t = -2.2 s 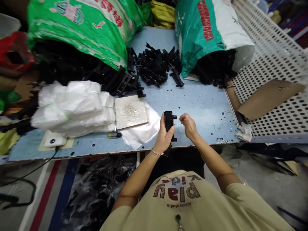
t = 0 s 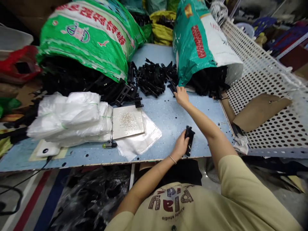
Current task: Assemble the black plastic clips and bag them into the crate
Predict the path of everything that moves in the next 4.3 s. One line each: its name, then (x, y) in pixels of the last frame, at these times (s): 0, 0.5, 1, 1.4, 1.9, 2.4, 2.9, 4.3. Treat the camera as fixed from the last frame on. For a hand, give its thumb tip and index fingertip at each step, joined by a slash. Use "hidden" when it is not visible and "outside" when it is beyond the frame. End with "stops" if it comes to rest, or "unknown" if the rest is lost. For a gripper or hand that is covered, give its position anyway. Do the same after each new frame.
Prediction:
black plastic clip: (173, 88) (165, 116) (164, 129) (159, 128) (161, 131) (161, 137) (163, 143) (177, 137)
left hand: (188, 138)/(188, 134) (169, 115)/(168, 113) (171, 129)/(167, 126) (166, 127)/(163, 126) (170, 137)/(163, 128) (166, 134)/(165, 135) (170, 141)/(169, 140) (165, 130)/(164, 121)
right hand: (175, 94)/(175, 92) (177, 120)/(173, 127) (173, 119)/(173, 132) (167, 145)/(171, 153) (166, 147)/(173, 154) (165, 157)/(171, 158) (168, 134)/(175, 131) (168, 122)/(171, 121)

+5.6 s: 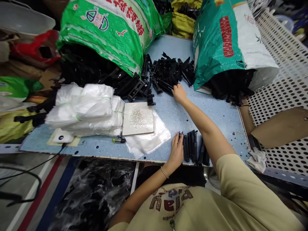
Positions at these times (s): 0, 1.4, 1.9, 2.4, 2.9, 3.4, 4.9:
black plastic clip: (186, 147) (195, 147) stops
black plastic clip: hidden (166, 141) (185, 148) stops
black plastic clip: hidden hidden hidden hidden (177, 145) (171, 146) (158, 142)
right hand: (173, 89)/(173, 88) (171, 155)/(175, 162) (171, 86)/(169, 76) unknown

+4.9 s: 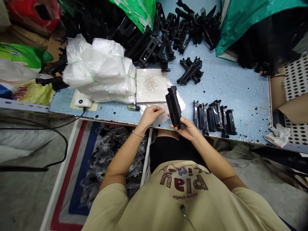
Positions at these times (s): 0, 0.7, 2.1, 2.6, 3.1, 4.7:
black plastic clip: (198, 116) (198, 116) (190, 113) (175, 113) (190, 111) hidden
black plastic clip: (174, 108) (185, 105) hidden hidden hidden hidden
left hand: (167, 111)/(163, 113) (156, 113)/(163, 110) (144, 138)/(147, 136) (167, 112)/(164, 115) (161, 115)/(165, 112) (171, 127)/(169, 123)
right hand: (177, 118)/(174, 118) (187, 116)/(184, 117) (194, 124)/(196, 115) (183, 124)/(177, 122) (193, 123)/(187, 123) (197, 100)/(194, 98)

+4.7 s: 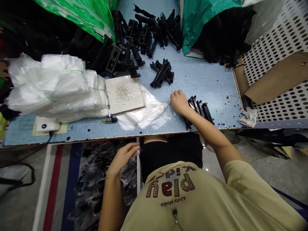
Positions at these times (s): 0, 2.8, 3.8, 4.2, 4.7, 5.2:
black plastic clip: hidden (174, 109) (159, 128) (154, 117) hidden hidden
clear plastic bag: hidden (144, 114) (149, 111) (154, 116) hidden hidden
left hand: (151, 132)/(150, 128) (108, 165)/(110, 171) (145, 115)/(144, 116) (159, 139)/(167, 128) unknown
right hand: (174, 100)/(171, 98) (180, 116)/(176, 114) (169, 131)/(166, 134) (162, 126)/(163, 128) (191, 121)/(191, 112) (201, 121)/(204, 120)

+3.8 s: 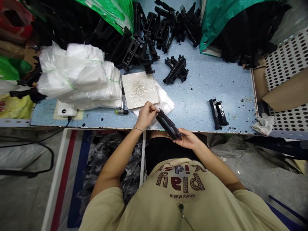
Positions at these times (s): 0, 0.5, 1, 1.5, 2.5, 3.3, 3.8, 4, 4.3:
black plastic clip: (219, 114) (219, 114) (219, 114) (214, 114) (168, 122) (163, 119) hidden hidden hidden
black plastic clip: (168, 124) (166, 114) hidden hidden hidden hidden hidden hidden hidden
black plastic clip: (175, 71) (175, 71) (175, 71) (175, 71) (175, 71) (175, 71) (175, 71) (175, 71) (166, 67)
clear plastic bag: (160, 107) (165, 113) hidden hidden hidden hidden hidden hidden hidden
clear plastic bag: hidden hidden (157, 111) (157, 111) (157, 114) (164, 117) hidden hidden hidden
left hand: (156, 111)/(155, 111) (168, 135)/(178, 126) unknown
right hand: (178, 129)/(175, 132) (172, 123)/(172, 126) (202, 122)/(203, 112) (211, 123)/(214, 122) (178, 123)/(170, 130) (169, 132)/(170, 131) (182, 115)/(177, 111) (183, 85)/(176, 78) (174, 71)/(171, 66)

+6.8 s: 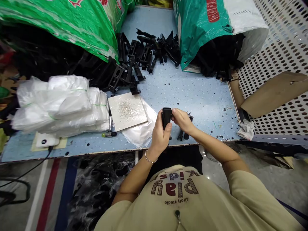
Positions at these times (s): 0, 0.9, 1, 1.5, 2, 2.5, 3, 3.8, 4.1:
black plastic clip: (167, 120) (175, 125) (179, 132) (176, 125) stops
black plastic clip: (134, 86) (134, 86) (131, 83) (154, 116) (157, 124) (165, 123) (175, 130) stops
black plastic clip: hidden hidden hidden hidden hidden hidden (146, 76) (166, 129) (158, 125)
left hand: (170, 123)/(163, 110) (176, 116)/(173, 115) (179, 117)/(178, 115) (152, 106)/(159, 109) (159, 115)/(162, 116) (164, 115)/(163, 115) (158, 107)/(155, 103) (168, 122)/(170, 118) (161, 116)/(162, 113)
right hand: (172, 108)/(173, 118) (141, 91)/(147, 92) (128, 87)/(136, 84) (167, 120)/(163, 112) (166, 127)/(169, 129) (156, 98)/(159, 105) (152, 84)/(152, 83) (168, 121)/(176, 121) (168, 124)/(172, 129)

